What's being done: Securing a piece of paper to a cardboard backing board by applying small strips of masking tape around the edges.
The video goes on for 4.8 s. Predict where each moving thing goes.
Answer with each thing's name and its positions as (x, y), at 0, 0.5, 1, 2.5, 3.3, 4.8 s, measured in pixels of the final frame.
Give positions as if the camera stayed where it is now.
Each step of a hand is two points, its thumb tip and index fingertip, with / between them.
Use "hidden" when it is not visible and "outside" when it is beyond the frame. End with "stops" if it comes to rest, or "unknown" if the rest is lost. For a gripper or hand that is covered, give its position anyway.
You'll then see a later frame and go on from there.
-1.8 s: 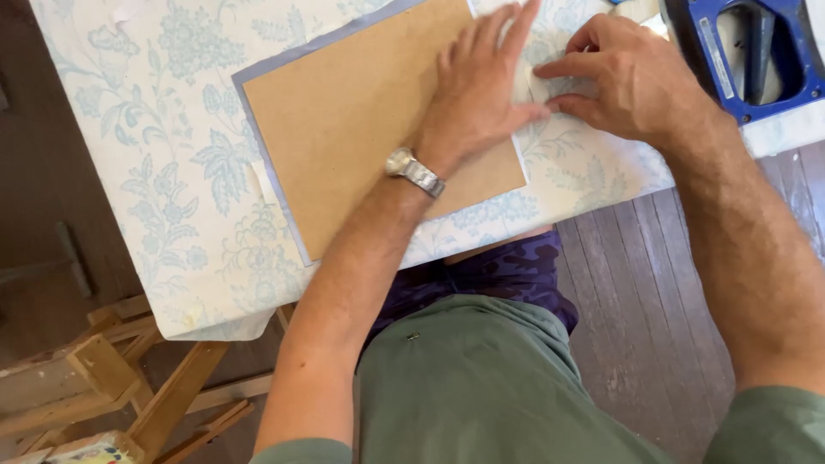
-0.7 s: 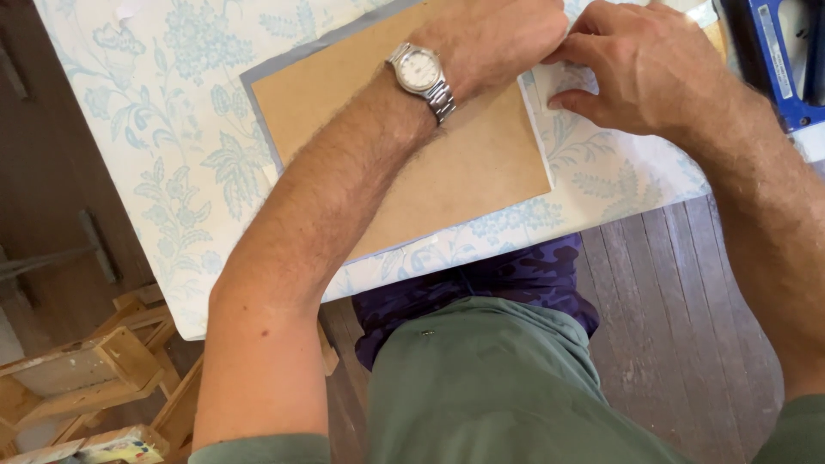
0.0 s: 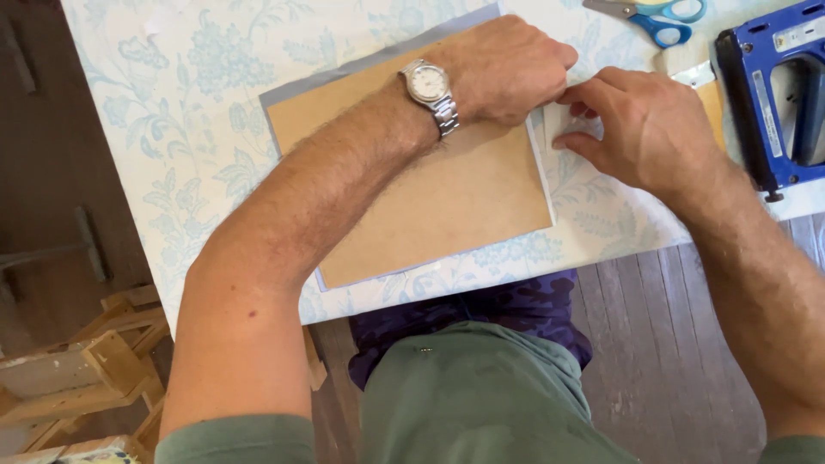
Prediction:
left hand: (550, 88)/(536, 85) (517, 89)/(504, 96) (508, 89)/(507, 94) (515, 120)/(513, 125) (513, 142)/(509, 154) (322, 284)/(324, 280)
right hand: (568, 140)/(577, 104) (557, 134)/(562, 99) (550, 131)/(567, 114) (542, 130)/(549, 105) (552, 132)/(542, 98) (544, 215)/(550, 203)

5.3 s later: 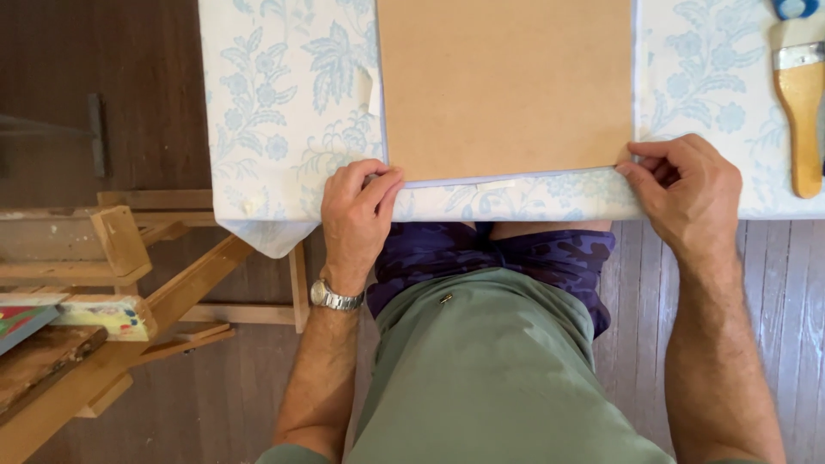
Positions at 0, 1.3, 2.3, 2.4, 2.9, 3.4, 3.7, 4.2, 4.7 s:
small strip of masking tape: (496, 184) (494, 172) (492, 165) stops
left hand: (396, 178)/(400, 173) (486, 174)/(473, 170) (486, 164)/(471, 168) (487, 164)/(470, 167) (485, 162)/(471, 166) (486, 162)/(470, 166) (486, 163)/(470, 165) (484, 161)/(470, 164) (481, 165)/(463, 144)
right hand: (624, 163)/(635, 150) (505, 172)/(512, 162) (506, 163)/(518, 159) (505, 164)/(517, 162) (505, 164)/(517, 161) (506, 165)/(516, 161) (506, 162)/(517, 159) (503, 161)/(515, 161) (510, 160)/(534, 150)

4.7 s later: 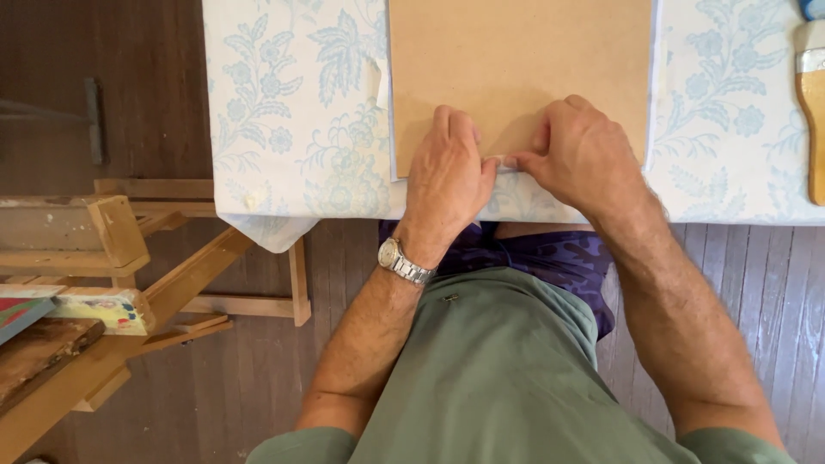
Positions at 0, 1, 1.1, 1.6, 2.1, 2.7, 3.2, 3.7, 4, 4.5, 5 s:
left hand: (491, 165)/(474, 143) (454, 147)/(464, 127) (454, 148)/(462, 126) (455, 148)/(463, 132) outside outside outside outside outside outside outside
right hand: (521, 160)/(546, 151) (508, 163)/(535, 143) (486, 162)/(514, 140) (536, 165)/(567, 143) outside outside outside outside outside outside outside

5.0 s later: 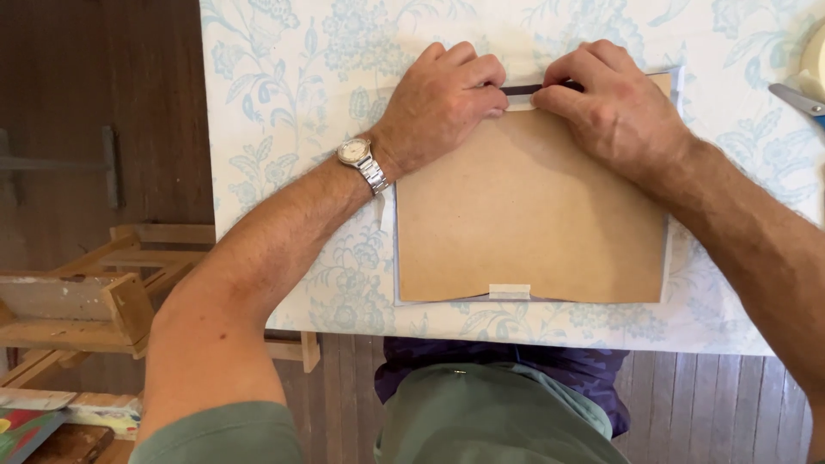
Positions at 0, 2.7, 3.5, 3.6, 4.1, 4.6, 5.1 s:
roll of cream masking tape: (816, 64) hidden (665, 456) (664, 463) (676, 462) (711, 354) hidden
small strip of masking tape: (520, 103) (532, 120) (532, 120) (532, 120) hidden hidden hidden
small torn piece of masking tape: hidden hidden (574, 413) (575, 416) (310, 308) (439, 368) (445, 291)
left hand: (496, 88)/(493, 108) (528, 279)/(536, 256) (588, 434)/(568, 428) (588, 436)/(562, 432) (324, 302)/(301, 311) (435, 367)/(396, 315) (385, 319)/(378, 313)

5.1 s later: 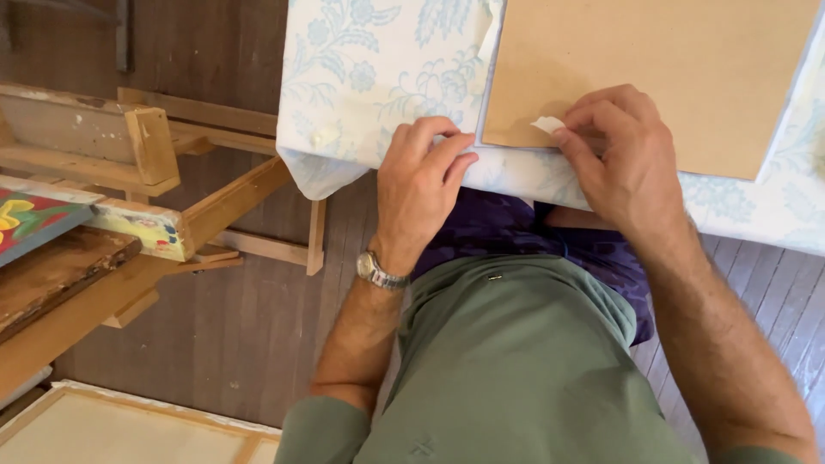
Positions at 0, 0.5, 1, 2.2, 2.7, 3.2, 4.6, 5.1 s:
small torn piece of masking tape: (548, 125) (516, 45) (515, 56) (511, 126) (504, 126) (502, 125) (507, 124) (528, 126)
left hand: (474, 149)/(470, 137) (481, 131)/(474, 145) (481, 122)/(470, 127) (466, 112)/(468, 126) (463, 117)/(462, 126) (468, 119)/(467, 125) (479, 113)/(460, 136) (512, 28)/(511, 26)
right hand: (563, 131)/(567, 131) (529, 107)/(533, 63) (526, 97)/(533, 67) (520, 119)/(547, 130) (514, 116)/(541, 130) (503, 118)/(563, 125) (500, 142)/(549, 112) outside

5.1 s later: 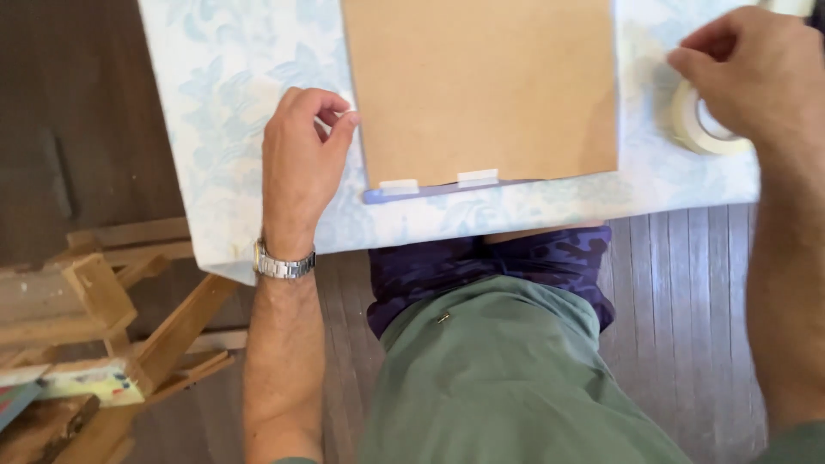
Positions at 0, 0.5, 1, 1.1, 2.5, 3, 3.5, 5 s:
brown cardboard backing board with blue-edged paper: (483, 80) (483, 80) (483, 80) (483, 80) (481, 88) (501, 46) (470, 95) (470, 95)
small strip of masking tape: (478, 178) (478, 178) (478, 178) (478, 178) (478, 192) (600, 91) (556, 55) (556, 55)
small strip of masking tape: hidden hidden hidden hidden outside (372, 4) (375, 106) (375, 106)
small torn piece of masking tape: (400, 187) (400, 187) (400, 187) (400, 187) (406, 210) (558, 190) (572, 132) hidden
small strip of masking tape: hidden (346, 110) hidden hidden (337, 143) (454, 214) (519, 195) (498, 189)
left hand: (351, 115)/(348, 115) (331, 117)/(321, 108) (372, 118)/(353, 124) (368, 116)/(355, 125) unknown
right hand: (676, 53)/(688, 54) (664, 74)/(690, 77) (544, 133)/(548, 102) (525, 130)/(523, 97) (541, 232)/(532, 210) (613, 134)/(611, 97) (562, 201)/(563, 162) (517, 184)/(521, 175)

